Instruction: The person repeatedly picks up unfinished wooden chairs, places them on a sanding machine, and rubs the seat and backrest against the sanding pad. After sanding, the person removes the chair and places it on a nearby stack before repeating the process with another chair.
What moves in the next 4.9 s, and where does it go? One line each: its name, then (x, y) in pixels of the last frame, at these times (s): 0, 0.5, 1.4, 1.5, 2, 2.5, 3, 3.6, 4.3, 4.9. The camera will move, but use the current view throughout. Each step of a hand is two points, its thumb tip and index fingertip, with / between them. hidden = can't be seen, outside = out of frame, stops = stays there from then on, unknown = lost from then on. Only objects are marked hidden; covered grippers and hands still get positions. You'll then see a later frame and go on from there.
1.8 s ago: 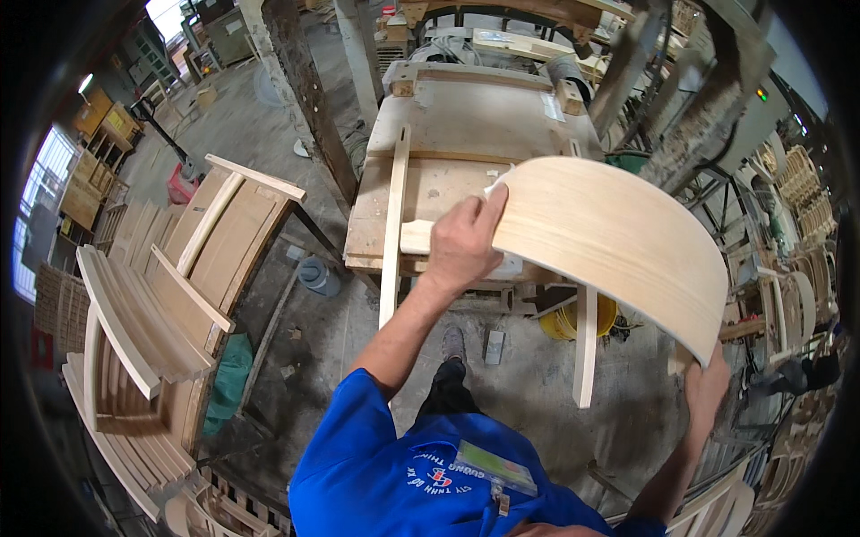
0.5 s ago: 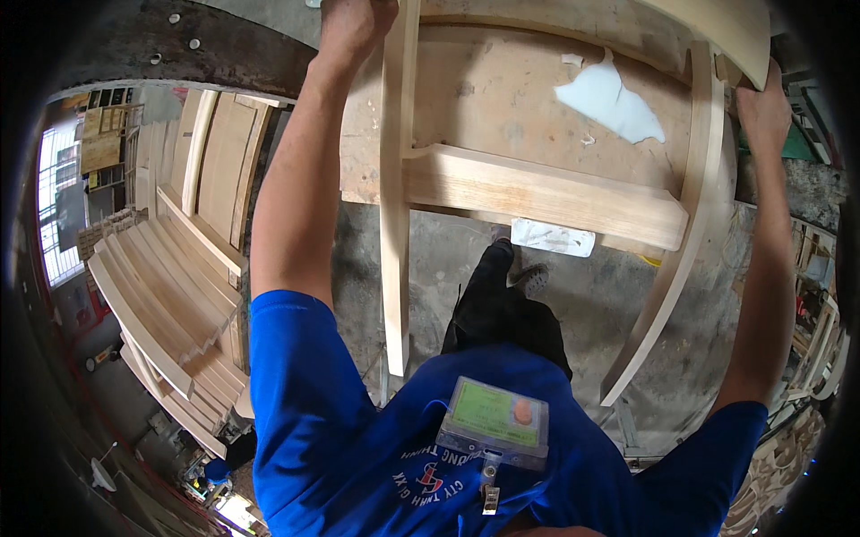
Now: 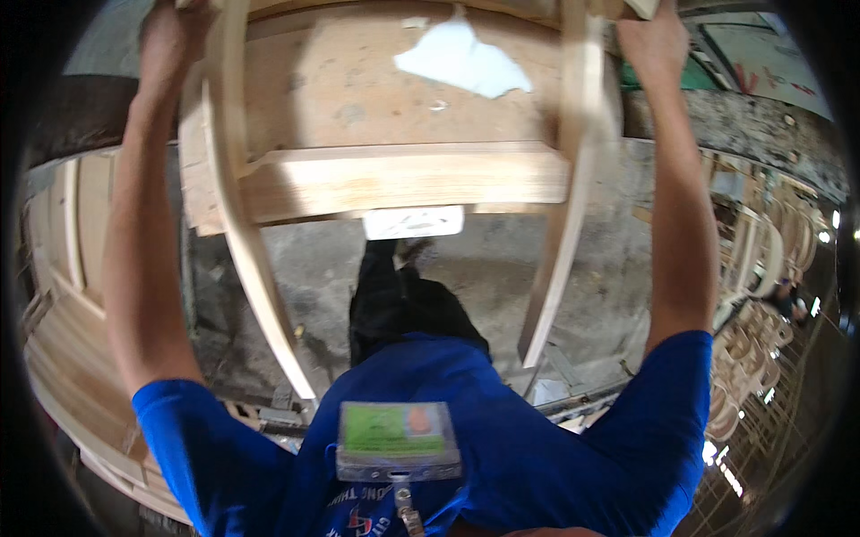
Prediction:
curved wooden backrest panel: (642, 7) outside outside outside outside outside outside outside hidden hidden
wooden chair frame with crossbar: (403, 181) (403, 181) (403, 181) (403, 181) (403, 181) (403, 181) (403, 181) (403, 181) (447, 59) outside
left hand: (197, 1)/outside outside outside outside outside outside outside (222, 125)/(194, 105) (255, 271)/(288, 272) (229, 150)/(262, 168)
right hand: outside (612, 1)/(618, 5) (653, 29)/(661, 4) unknown

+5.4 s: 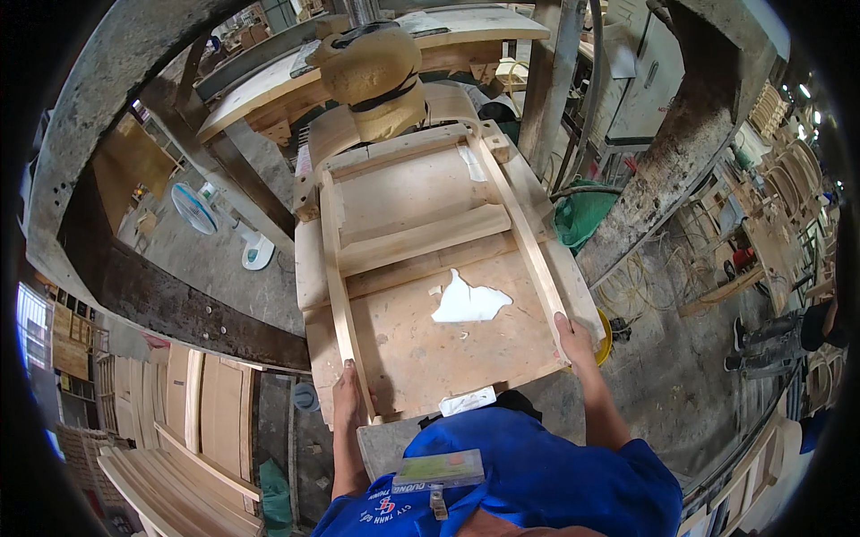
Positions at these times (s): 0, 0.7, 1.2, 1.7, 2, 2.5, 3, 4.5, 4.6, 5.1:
curved wooden backrest panel: (396, 118) (397, 115) (394, 123) (401, 133) (397, 133) (404, 133) (397, 130) (403, 134) stops
left hand: (348, 360)/(367, 374) (355, 352)/(364, 356) (364, 344)/(372, 351) (366, 340)/(374, 348) (366, 338)/(374, 347) (346, 365)/(362, 374) (351, 373)/(371, 384) stops

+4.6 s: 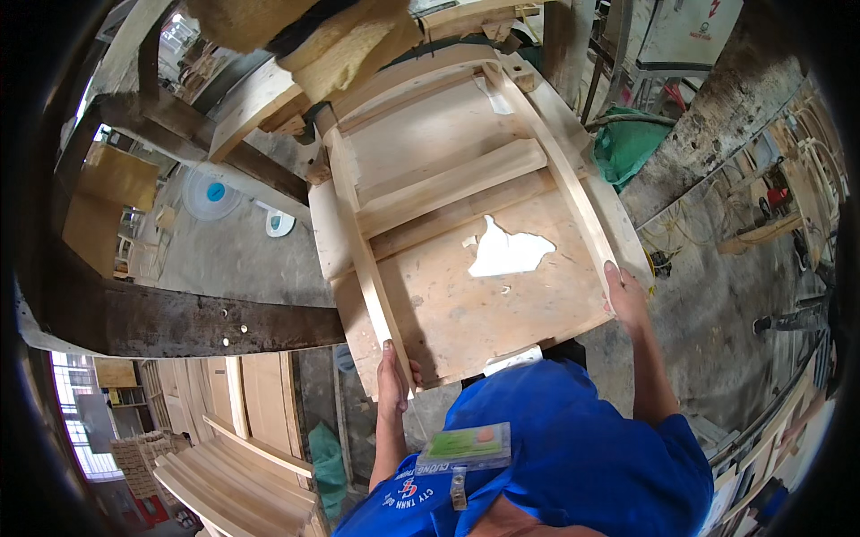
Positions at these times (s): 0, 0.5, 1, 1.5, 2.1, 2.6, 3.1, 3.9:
wooden chair frame with crossbar: (451, 187) (453, 187) (453, 186) (454, 185) (451, 182) (453, 182) (452, 186) (463, 209)
left hand: (385, 343)/(408, 346) (385, 342)/(408, 348) (384, 344)/(407, 347) (380, 343)/(408, 346) (377, 343)/(406, 354) (380, 347)/(403, 358) (359, 318)/(397, 329) (365, 325)/(378, 337)
right hand: (609, 264)/(606, 279) (609, 264)/(604, 276) (609, 265)/(604, 280) (609, 265)/(604, 281) (607, 265)/(602, 279) (605, 271)/(603, 282) (584, 270)/(589, 271) (587, 312)/(598, 306)

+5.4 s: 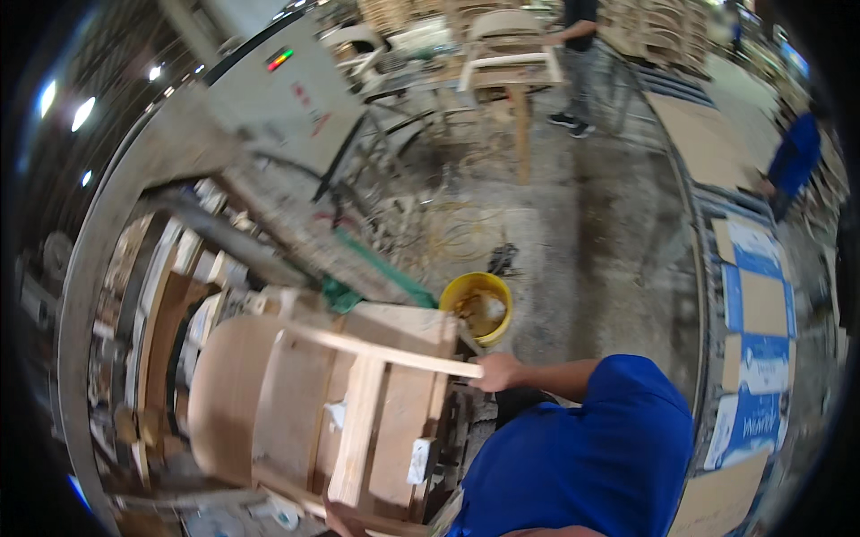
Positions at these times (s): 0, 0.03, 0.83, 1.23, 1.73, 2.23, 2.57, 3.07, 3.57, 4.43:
curved wooden backrest panel: (224, 396) (222, 407) (456, 244) (580, 157) (680, 79) (706, 104) (695, 89) (685, 85) stops
wooden chair frame with crossbar: (356, 430) (356, 438) (590, 356) (635, 295) (678, 172) (689, 162) (687, 134) (693, 126) stops
left hand: (321, 495)/(333, 500) (323, 490)/(335, 495) (571, 270)/(563, 282) (566, 258)/(558, 270) (625, 127)/(615, 133) (628, 170)/(623, 170) (642, 140)/(637, 142) (670, 142)/(658, 147) (675, 147)/(667, 153) (615, 250)/(611, 257)
right hand: (469, 388)/(475, 375) (469, 388)/(475, 375) (675, 353)/(676, 348) (696, 359)/(697, 361) (712, 277)/(712, 286) (716, 254)/(716, 266) (720, 209)/(720, 220) (733, 179)/(738, 187) (711, 162)/(716, 159) (637, 172)/(637, 169)

